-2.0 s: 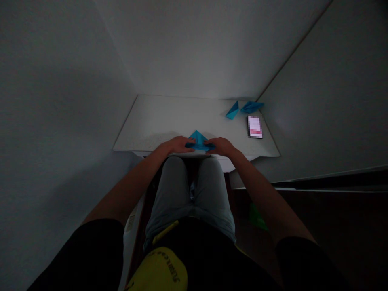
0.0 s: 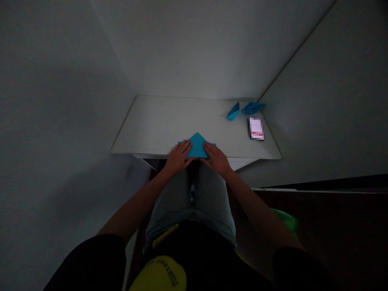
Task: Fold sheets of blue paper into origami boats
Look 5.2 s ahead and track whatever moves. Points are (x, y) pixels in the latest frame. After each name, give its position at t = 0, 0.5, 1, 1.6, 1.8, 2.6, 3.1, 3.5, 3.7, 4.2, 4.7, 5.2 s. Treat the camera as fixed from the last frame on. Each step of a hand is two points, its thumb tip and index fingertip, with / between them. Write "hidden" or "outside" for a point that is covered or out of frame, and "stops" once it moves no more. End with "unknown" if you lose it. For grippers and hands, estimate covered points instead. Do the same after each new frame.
blue origami paper: (197, 146) (200, 145) (199, 144) (199, 154) (200, 153) (204, 147) (197, 147) (204, 150) (204, 152) (202, 137) stops
left hand: (194, 158)/(193, 144) (188, 144)/(186, 143) (188, 144)/(187, 133) (186, 152)/(189, 149) (186, 152)/(186, 142) (189, 144)/(192, 143) (190, 155)/(195, 146) (191, 157)/(196, 147) (191, 155)/(195, 149) (189, 137)/(188, 135) (191, 141)/(189, 137) (189, 135)/(188, 137)
right hand: (201, 159)/(202, 145) (213, 144)/(213, 143) (209, 143)/(206, 137) (214, 153)/(210, 152) (212, 150)/(210, 142) (219, 142)/(215, 141) (193, 153)/(190, 142) (213, 152)/(212, 141) (211, 159)/(213, 144) (213, 141)/(215, 139) stops

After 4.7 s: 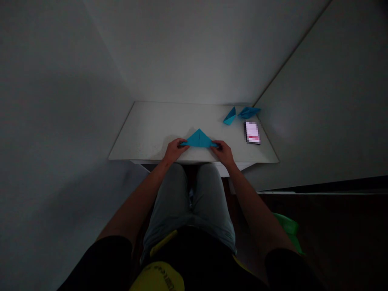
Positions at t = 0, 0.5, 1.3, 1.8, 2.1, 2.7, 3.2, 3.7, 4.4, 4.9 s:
blue origami paper: (199, 140) (199, 141) (195, 142) (198, 146) (198, 150) (199, 157) (200, 145) (199, 150) (205, 153) (203, 139)
left hand: (189, 146)/(187, 142) (187, 141)/(186, 142) (190, 150)/(188, 139) (191, 148)/(191, 146) (191, 147)/(191, 143) (195, 169)/(199, 151) (193, 142)/(195, 139) (193, 156)/(198, 148) (198, 155)/(198, 155) (196, 138)/(195, 140)
right hand: (210, 147)/(212, 143) (210, 146)/(212, 142) (202, 142)/(200, 136) (207, 147)/(206, 148) (207, 146)/(205, 142) (203, 167)/(201, 151) (208, 142)/(207, 141) (204, 151)/(202, 146) (217, 144)/(214, 142) (205, 145)/(206, 145)

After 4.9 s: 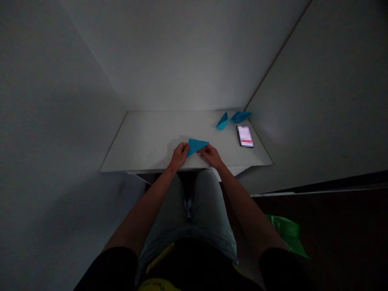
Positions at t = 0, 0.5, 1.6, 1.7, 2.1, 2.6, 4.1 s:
blue origami paper: (196, 145) (202, 148) (195, 150) (195, 150) (196, 144) (195, 145) (191, 154)
left hand: (189, 145)/(189, 146) (198, 152)/(194, 143) (192, 145)/(191, 146) (191, 145)/(191, 146) (182, 139)/(183, 142) (192, 146)/(188, 149) (180, 140)/(180, 149)
right hand: (198, 151)/(200, 150) (200, 152)/(197, 142) (199, 147)/(200, 149) (199, 147)/(200, 149) (207, 142)/(208, 144) (203, 145)/(209, 144) (205, 161)/(201, 158)

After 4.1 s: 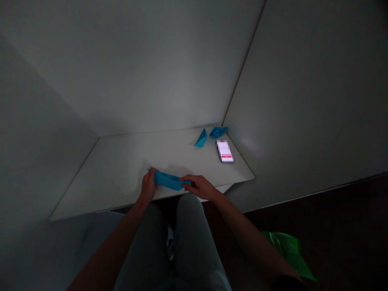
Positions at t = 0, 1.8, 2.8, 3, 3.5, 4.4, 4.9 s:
blue origami paper: (168, 180) (209, 151) stops
blue origami paper: (202, 138) (197, 137) (165, 149) (169, 150) (166, 145) (162, 147) (159, 145)
left hand: (153, 167)/(157, 175) (157, 171)/(165, 178) (159, 142)/(161, 141) (165, 145)/(165, 142) (164, 145)/(160, 138) (156, 142)/(161, 141) (146, 138)/(154, 137)
right hand: (182, 187)/(178, 183) (195, 136)/(198, 136) (164, 144)/(167, 146) (165, 144)/(169, 145) (170, 141)/(173, 144) (159, 148)/(157, 143) (165, 146)/(164, 143)

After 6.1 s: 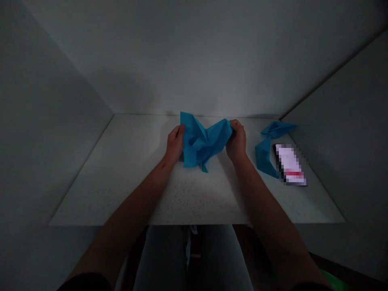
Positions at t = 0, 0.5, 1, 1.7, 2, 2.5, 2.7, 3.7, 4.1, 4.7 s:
blue origami paper: (203, 141) (204, 132) (194, 133) (193, 146) (193, 147) (180, 141) (179, 141) (191, 147) (193, 151) (195, 151)
left hand: (184, 123)/(185, 134) (175, 119)/(178, 129) (167, 118)/(171, 130) (164, 128)/(162, 127) (204, 146)/(194, 134) (191, 142)/(183, 130) (191, 142)/(183, 130) (200, 147)/(195, 136) (198, 146)/(189, 132) (179, 135)/(167, 125)

